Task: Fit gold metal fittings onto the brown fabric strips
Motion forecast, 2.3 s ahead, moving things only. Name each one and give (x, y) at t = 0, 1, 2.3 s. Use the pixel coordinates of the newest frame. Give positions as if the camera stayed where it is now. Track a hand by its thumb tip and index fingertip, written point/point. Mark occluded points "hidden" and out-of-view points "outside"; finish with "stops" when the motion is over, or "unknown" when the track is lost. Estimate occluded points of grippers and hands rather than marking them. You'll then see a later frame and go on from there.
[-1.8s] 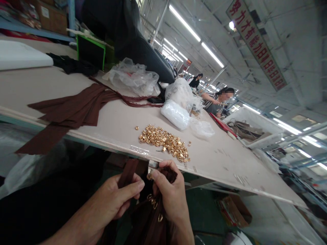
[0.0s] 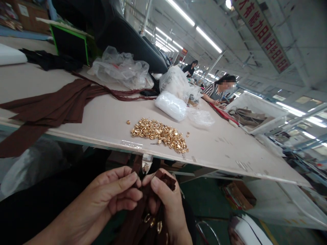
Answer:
bunch of brown strips with gold fittings: (155, 216) (153, 213) (158, 186)
single brown fabric strip: (135, 208) (138, 202) (139, 180)
left hand: (142, 176)/(138, 180) (150, 171)/(140, 187) (151, 158)/(144, 174)
right hand: (149, 178)/(145, 186) (147, 172)/(146, 183) (162, 139)/(161, 149)

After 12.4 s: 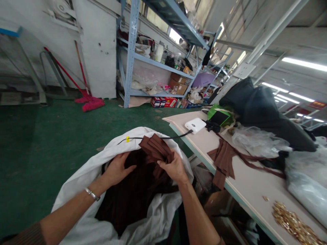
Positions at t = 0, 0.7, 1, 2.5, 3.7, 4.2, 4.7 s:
bunch of plain brown fabric strips: (160, 157) (160, 159) (156, 160) (142, 166) (140, 163) (144, 164) (135, 165)
left hand: (137, 161)/(137, 152) (142, 157)/(144, 157) (152, 160)/(155, 158) (141, 145)/(142, 144) (135, 142)/(138, 142) (125, 145)/(128, 145) (132, 150)/(137, 150)
right hand: (158, 161)/(160, 152) (157, 163)/(158, 152) (153, 163)/(155, 153) (140, 191)/(144, 171) (153, 190)/(158, 192) (175, 175)/(174, 176) (141, 181)/(145, 171)

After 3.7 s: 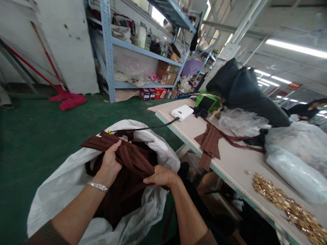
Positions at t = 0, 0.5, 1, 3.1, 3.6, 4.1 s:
bunch of plain brown fabric strips: (128, 157) (130, 158) (122, 159) outside outside outside
left hand: (120, 136)/(123, 136) (109, 140)/(113, 140) (118, 145)/(124, 144) outside unknown
right hand: (144, 181)/(149, 182) (162, 163)/(162, 165) (130, 174)/(135, 164) (187, 195)/(162, 188) (249, 155)/(227, 150) outside/(165, 208)

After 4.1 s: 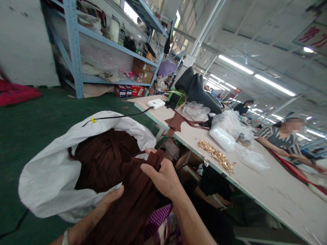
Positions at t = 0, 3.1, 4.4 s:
bunch of plain brown fabric strips: (133, 201) (115, 215) (119, 207)
left hand: (128, 185)/(141, 202) (112, 190)/(116, 192) (134, 188)/(144, 194)
right hand: (141, 162)/(143, 149) (97, 244)/(111, 202) (120, 201)/(114, 191)

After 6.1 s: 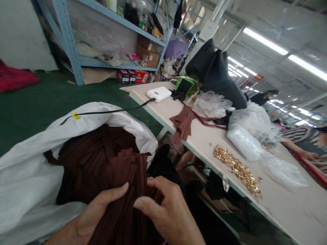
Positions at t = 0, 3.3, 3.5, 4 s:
bunch of plain brown fabric strips: (127, 201) (129, 206) (131, 206) (123, 210)
left hand: (129, 188)/(138, 198) (132, 162)/(135, 162) (131, 161)/(134, 161) (128, 156)/(132, 158)

